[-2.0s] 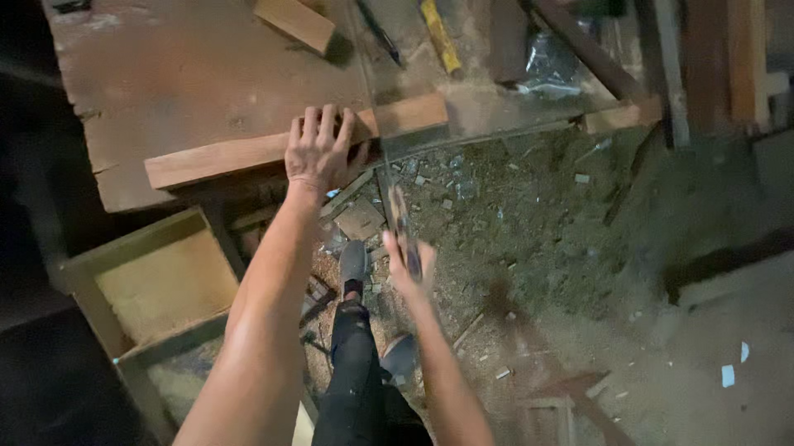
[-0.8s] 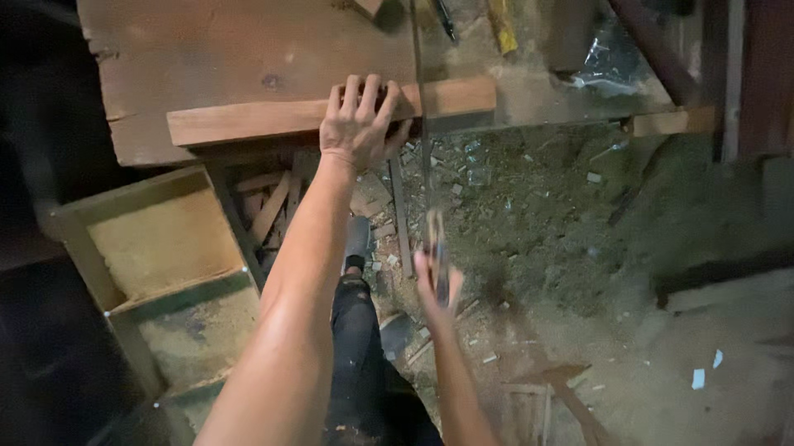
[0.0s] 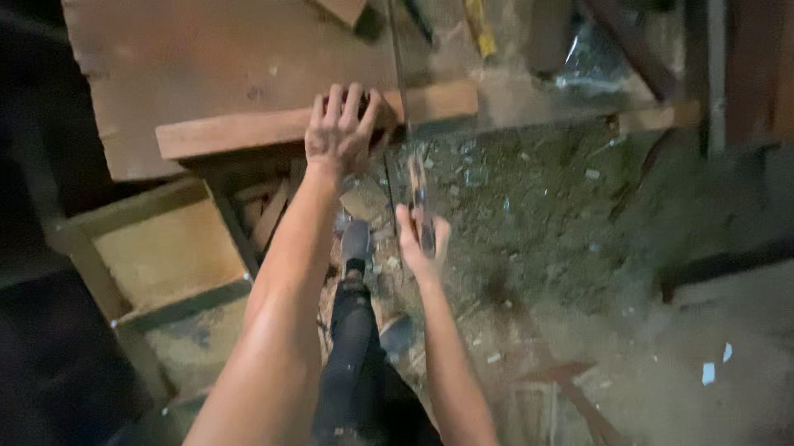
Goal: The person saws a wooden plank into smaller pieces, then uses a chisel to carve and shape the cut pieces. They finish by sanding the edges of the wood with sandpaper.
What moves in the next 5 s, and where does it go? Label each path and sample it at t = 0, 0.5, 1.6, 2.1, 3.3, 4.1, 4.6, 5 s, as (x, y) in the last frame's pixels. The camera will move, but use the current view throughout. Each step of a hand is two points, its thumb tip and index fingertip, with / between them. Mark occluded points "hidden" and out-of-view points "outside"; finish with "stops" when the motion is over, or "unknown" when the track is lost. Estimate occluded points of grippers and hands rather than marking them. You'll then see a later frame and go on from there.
long wooden plank: (318, 123) (314, 118) (313, 113) (311, 108) stops
hand saw with worn pale handle: (411, 142) (406, 141) (417, 185) (422, 189) (419, 214) (431, 150) (415, 109) (401, 112)
left hand: (383, 128)/(370, 88) (386, 118)/(369, 86) (387, 115)/(370, 80) (389, 115)/(371, 79) (382, 110)/(365, 71) (381, 103)/(363, 69) (380, 114)/(361, 72) (377, 110)/(359, 72)
right hand: (402, 217)/(412, 240) (400, 217)/(408, 240) (410, 252)/(412, 266) (414, 260)/(420, 281) (419, 283)/(422, 299) (431, 229)/(438, 251) (410, 185)/(420, 208) (395, 188)/(406, 210)

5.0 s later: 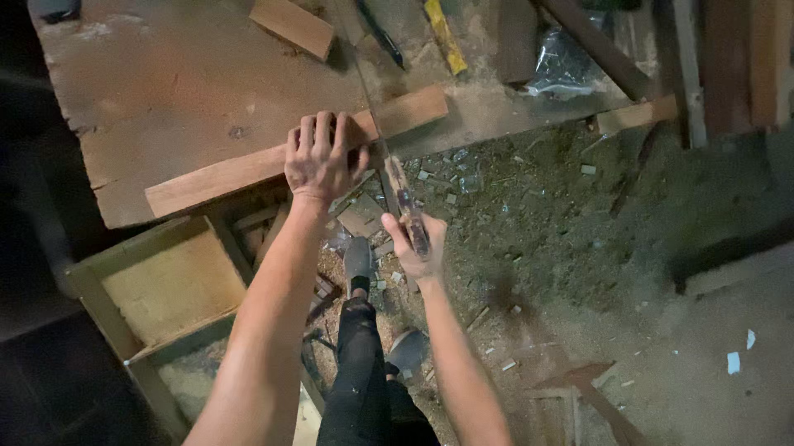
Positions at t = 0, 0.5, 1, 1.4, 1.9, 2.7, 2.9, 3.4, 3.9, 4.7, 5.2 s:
hand saw with worn pale handle: (385, 146) (387, 167) (399, 225) (383, 176) (381, 166) (404, 236) (390, 164) (390, 159) (402, 173) (407, 239) (405, 236)
left hand: (362, 147)/(340, 115) (365, 151)/(340, 122) (361, 148)/(340, 121) (362, 149)/(341, 120) (362, 148)/(342, 119) (364, 151)/(344, 120) (365, 149)/(344, 120) (365, 155)/(344, 122) (368, 162)/(346, 127) (367, 154)/(343, 125) (365, 149)/(343, 120)
right hand: (387, 218)/(401, 238) (384, 242)/(398, 257) (397, 291)/(403, 311) (385, 250)/(392, 266) (385, 241)/(392, 258) (402, 295)/(407, 301) (385, 240)/(399, 264) (382, 225)/(400, 250) (395, 246)/(412, 272) (399, 308)/(414, 335) (401, 298)/(417, 324)

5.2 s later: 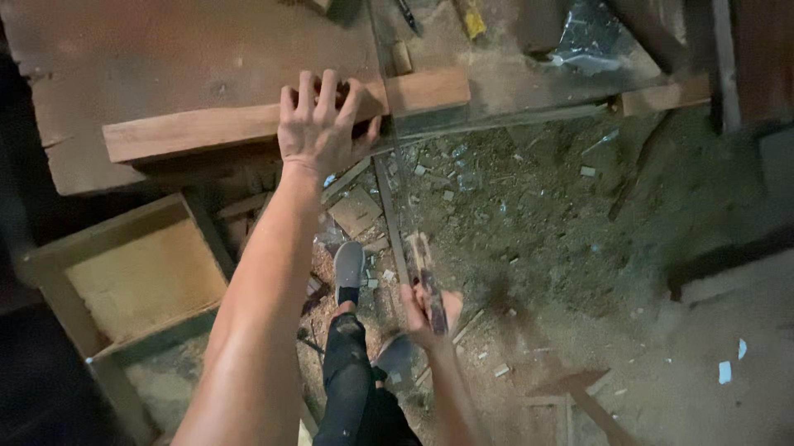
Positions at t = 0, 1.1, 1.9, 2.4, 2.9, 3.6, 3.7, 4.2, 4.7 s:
long wooden plank: (287, 119) (291, 114) (293, 108) (288, 111) (290, 112) (292, 100) (292, 97) (296, 100) (292, 105)
hand saw with worn pale handle: (411, 211) (400, 157) (405, 175) (401, 164) (416, 206) (424, 217) (437, 206) (442, 216) (443, 118)
left hand: (372, 114)/(350, 79) (372, 118)/(352, 81) (372, 110)/(352, 79) (370, 112)/(348, 78) (364, 104)/(342, 66) (364, 103)/(349, 63) (368, 100)/(348, 64) (375, 108)/(354, 72) (378, 109)/(357, 69)
right hand: (404, 276)/(420, 303) (393, 238)/(409, 267) (398, 258)/(411, 286) (392, 248)/(406, 273) (412, 285)/(424, 315) (424, 300)/(442, 331) (444, 305)/(462, 337) (449, 322)/(467, 360) (431, 222)/(446, 255)

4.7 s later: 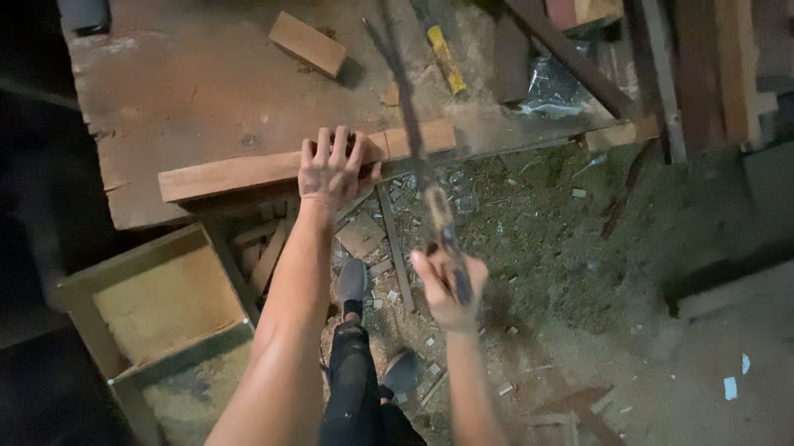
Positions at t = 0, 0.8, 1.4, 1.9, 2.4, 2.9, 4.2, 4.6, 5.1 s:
hand saw with worn pale handle: (426, 173) (394, 166) (401, 244) (395, 218) (398, 228) (408, 243) (414, 248) (399, 245) (399, 247)
left hand: (377, 163)/(359, 134) (372, 166)/(351, 136) (370, 162)/(351, 135) (369, 162)/(351, 136) (366, 159)/(346, 134) (364, 151)/(338, 127) (361, 158)/(342, 134) stops
right hand: (418, 256)/(433, 283) (387, 232)/(402, 254) (390, 312)/(400, 326) (391, 279)/(407, 300) (403, 297)/(417, 316) (418, 316)/(432, 335) (428, 341)/(453, 370) (402, 309)/(417, 332) (399, 309)/(413, 328)

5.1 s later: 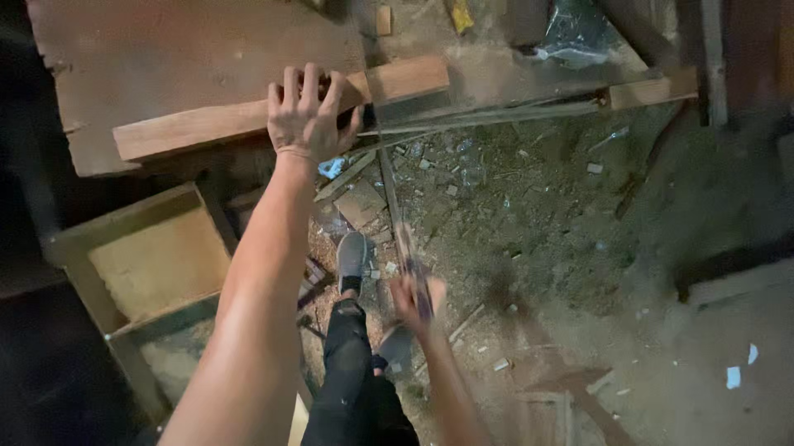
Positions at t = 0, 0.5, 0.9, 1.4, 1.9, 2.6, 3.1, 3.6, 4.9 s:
long wooden plank: (282, 110) (281, 103) (281, 90) (279, 33) (296, 23) (289, 8) outside outside outside
hand saw with worn pale handle: (397, 204) (404, 207) (442, 194) outside outside outside outside stops
left hand: (354, 99)/(333, 71) (352, 92)/(327, 60) (358, 84)/(331, 46) (373, 28)/outside (378, 10)/outside (364, 19)/outside (363, 11)/outside outside outside
right hand: (394, 270)/(408, 290) (404, 284)/(410, 301) (455, 291)/(485, 322) (550, 155)/(586, 201) outside outside outside outside outside

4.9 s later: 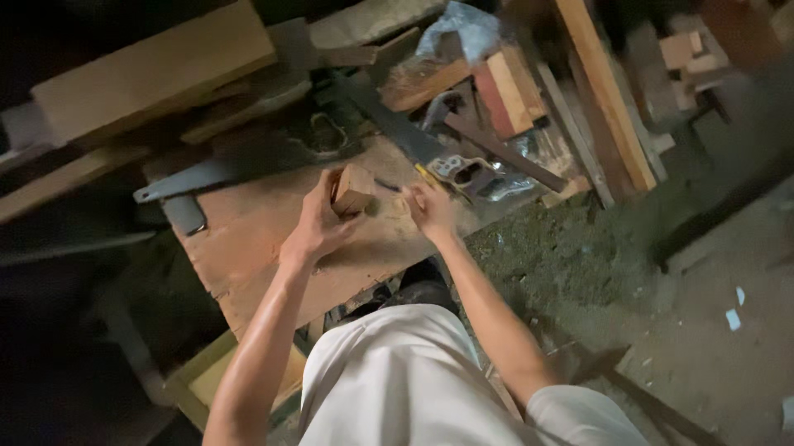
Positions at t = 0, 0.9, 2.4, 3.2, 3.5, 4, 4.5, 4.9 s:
long wooden plank: (342, 198) (283, 269) (276, 270) stops
short wooden offcut: (357, 188) (347, 230) (335, 245) stops
yellow-handled chisel: (422, 172) (416, 172) (377, 187) (375, 191) (374, 193) (375, 192) (363, 199) (365, 198)
left hand: (366, 212)/(346, 169) (348, 248)/(336, 218) (310, 266)/(309, 245) (338, 256)/(329, 247) stops
right hand: (405, 195)/(411, 191) (423, 194)/(434, 184) (365, 174)/(369, 174) (359, 183)/(362, 181) (359, 185)/(362, 182) (361, 185)/(363, 182) (344, 207)/(347, 194) (336, 221)/(341, 207)

